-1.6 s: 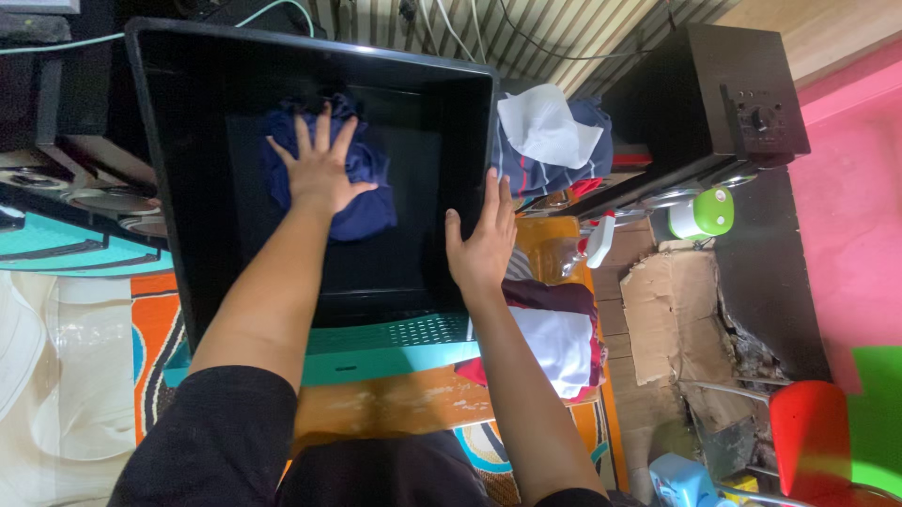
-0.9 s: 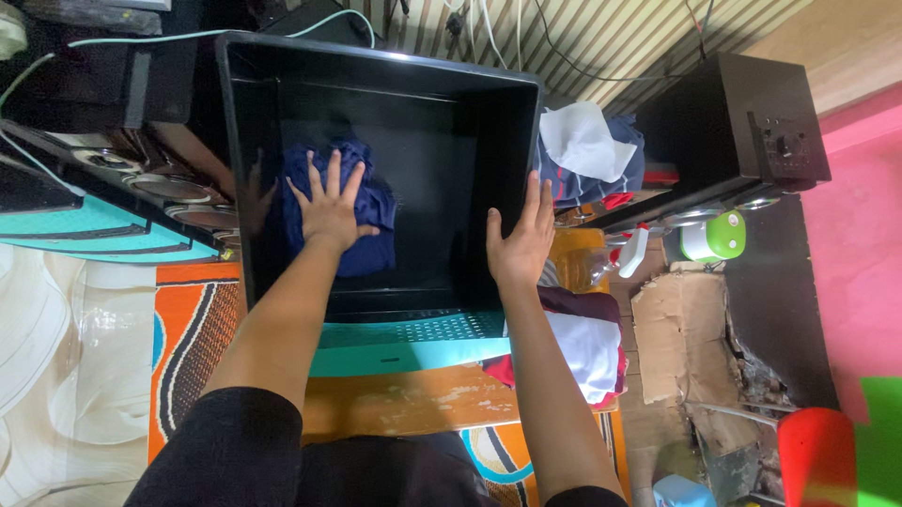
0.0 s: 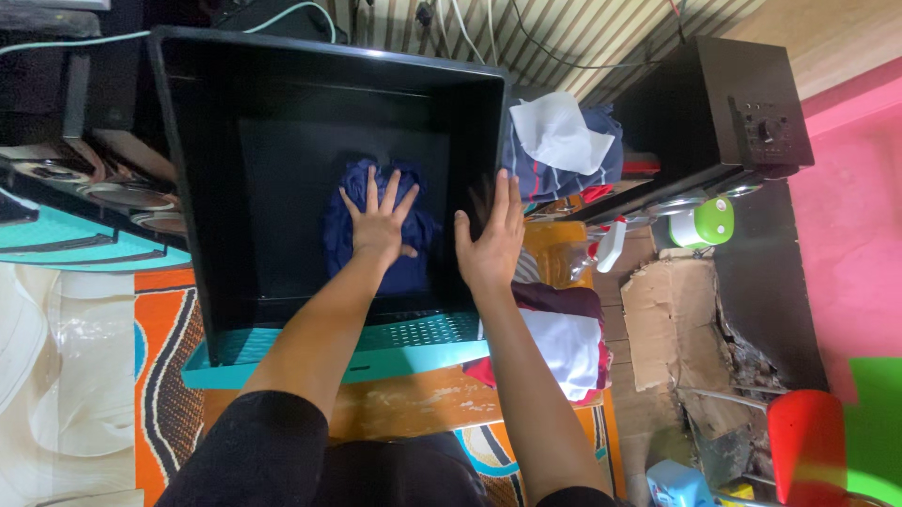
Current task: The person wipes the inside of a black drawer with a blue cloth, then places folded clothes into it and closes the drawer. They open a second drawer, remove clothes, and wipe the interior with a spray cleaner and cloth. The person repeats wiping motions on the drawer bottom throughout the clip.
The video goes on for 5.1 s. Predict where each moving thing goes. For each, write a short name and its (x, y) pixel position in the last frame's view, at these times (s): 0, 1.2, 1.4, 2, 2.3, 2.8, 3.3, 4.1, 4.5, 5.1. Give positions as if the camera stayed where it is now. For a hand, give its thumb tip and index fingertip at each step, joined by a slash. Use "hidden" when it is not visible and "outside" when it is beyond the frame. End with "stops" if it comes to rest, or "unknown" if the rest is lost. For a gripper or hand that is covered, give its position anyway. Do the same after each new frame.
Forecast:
dark blue cloth: (378, 228) (374, 258) (349, 257) (310, 206) (331, 177) (380, 184) (376, 250) (306, 196) (317, 214) (324, 252)
left hand: (416, 259)/(417, 187) (394, 294)/(419, 241) (372, 296)/(395, 239) (349, 234)/(340, 161) (380, 200)/(356, 121) (422, 206)/(415, 139) (403, 282)/(423, 229) (342, 223)/(334, 149) (356, 239)/(343, 169) (365, 279)/(362, 212)

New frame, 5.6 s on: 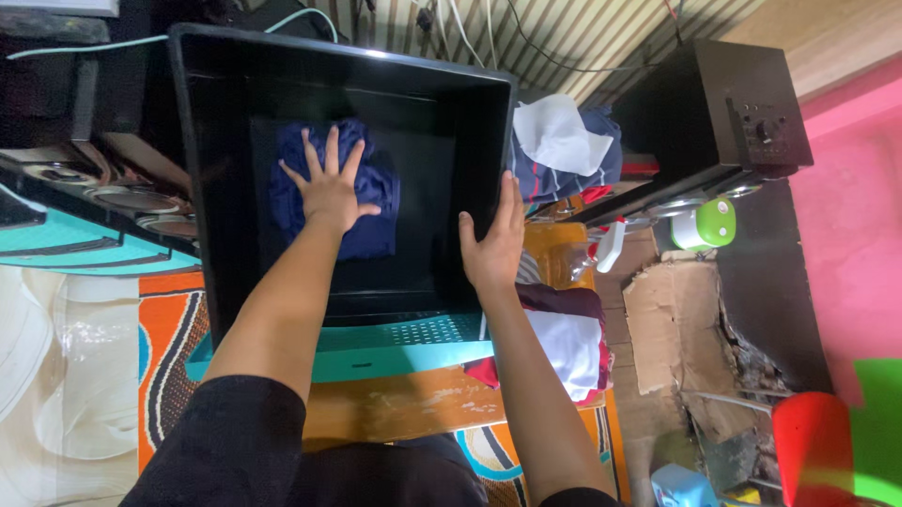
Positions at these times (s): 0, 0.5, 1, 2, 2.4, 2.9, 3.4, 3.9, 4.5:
dark blue cloth: (335, 190) (382, 186) (392, 253) (312, 171) (311, 182) (338, 244) (360, 225) (390, 187) (372, 250)
left hand: (380, 214)/(360, 142) (421, 210)/(421, 140) (412, 291)/(439, 236) (348, 195)/(335, 120) (350, 211)/(335, 135) (371, 275)/(371, 206) (400, 249)/(394, 184) (430, 212)/(428, 141) (392, 288)/(417, 234)

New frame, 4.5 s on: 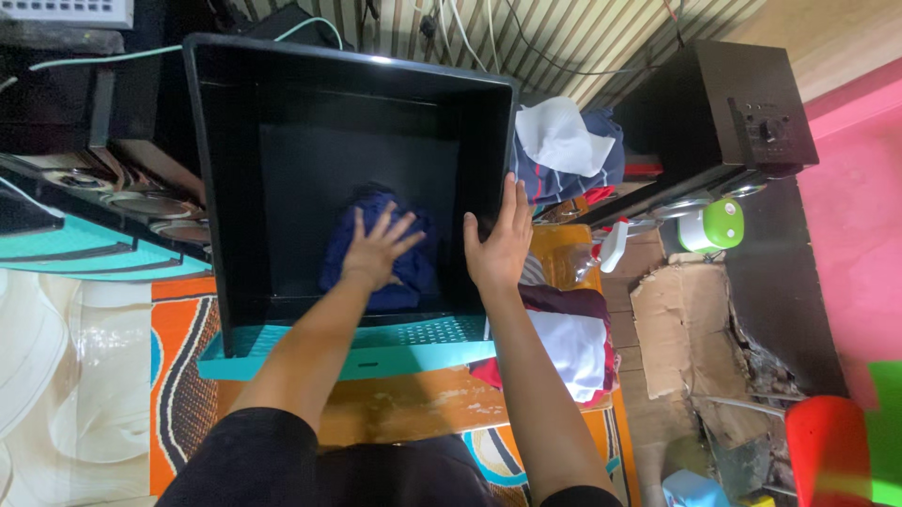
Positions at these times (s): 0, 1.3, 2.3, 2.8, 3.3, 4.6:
dark blue cloth: (378, 251) (357, 244) (330, 233) (368, 253) (399, 188) (320, 198)
left hand: (397, 288)/(421, 235) (379, 278)/(402, 227) (368, 254)/(354, 192) (397, 290)/(412, 231) (436, 208)/(436, 145) (359, 214)/(338, 156)

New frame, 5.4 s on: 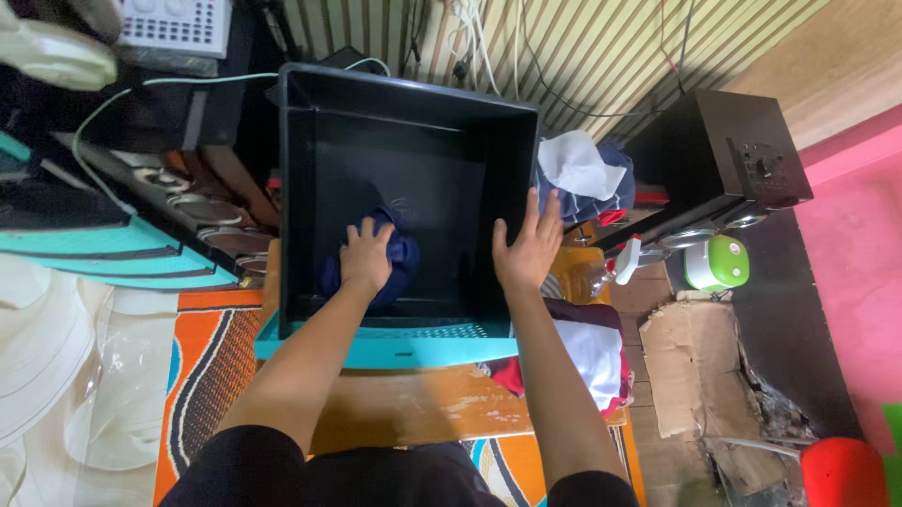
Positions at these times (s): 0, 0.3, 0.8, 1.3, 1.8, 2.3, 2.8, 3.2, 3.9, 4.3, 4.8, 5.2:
dark blue cloth: (369, 259) (364, 252) (364, 260) (423, 223) (391, 213) (427, 198) (417, 249) (413, 205) (434, 234) (385, 215) (423, 245) (387, 198)
left hand: (385, 262)/(390, 228) (383, 262)/(360, 205) (325, 192)/(286, 135) (317, 189)/(298, 143) (309, 188)/(287, 141) (304, 190)/(287, 144) (308, 191)/(288, 145) (307, 191)/(289, 145) (309, 191)/(289, 145) (312, 192)/(293, 144) (312, 197)/(296, 150) (310, 192)/(289, 146)
right hand: (500, 222)/(536, 188) (499, 220)/(528, 192) (349, 305)/(336, 240) (409, 257)/(414, 207) (360, 250)/(356, 198) (403, 213)/(419, 152) (398, 272)/(381, 221) (383, 218)/(400, 160) (421, 245)/(432, 191) (352, 235)/(380, 175) (407, 263)/(410, 208) (363, 209)/(390, 148)

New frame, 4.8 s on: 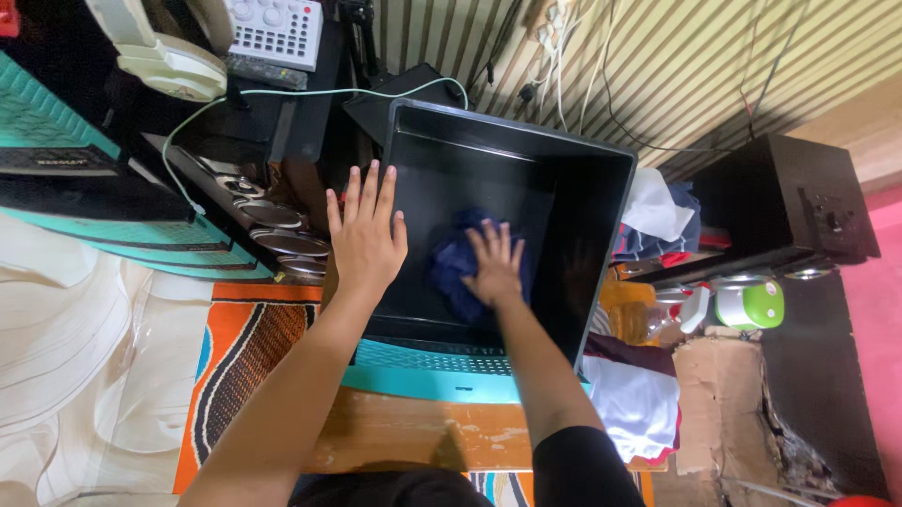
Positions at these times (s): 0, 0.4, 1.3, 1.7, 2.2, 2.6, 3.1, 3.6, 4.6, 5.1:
dark blue cloth: (479, 265) (452, 215) (480, 227) (448, 264) (474, 226) (433, 225) (452, 273) (483, 249) (475, 226) (436, 273)
right hand: (461, 280)/(471, 226) (426, 224)/(460, 167) (454, 239)/(482, 178) (426, 288)/(417, 231) (446, 240)/(472, 183) (404, 246)/(418, 187) (434, 296)/(427, 238) (462, 266)/(484, 205) (453, 240)/(475, 181) (420, 299)/(404, 245)

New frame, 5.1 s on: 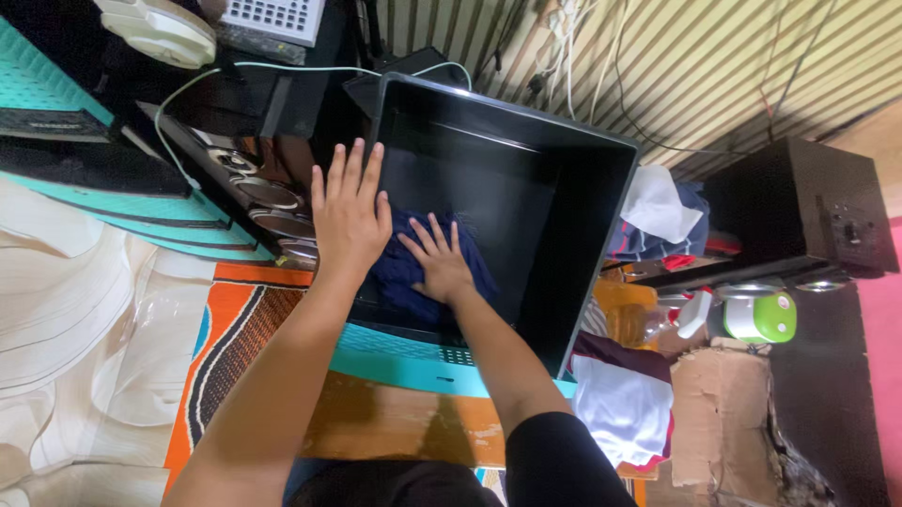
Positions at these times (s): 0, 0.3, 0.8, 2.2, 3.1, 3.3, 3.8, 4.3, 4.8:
dark blue cloth: (431, 265) (479, 249) (436, 221) (470, 242) (466, 242) (449, 258) (470, 229) (465, 248) (461, 226)
right hand: (413, 290)/(400, 234) (460, 271)/(465, 209) (411, 244)/(423, 180) (447, 259)/(464, 197) (441, 257)/(466, 197) (429, 279)/(433, 218) (448, 241)/(480, 185) (443, 267)/(453, 207) (434, 242)/(461, 183)

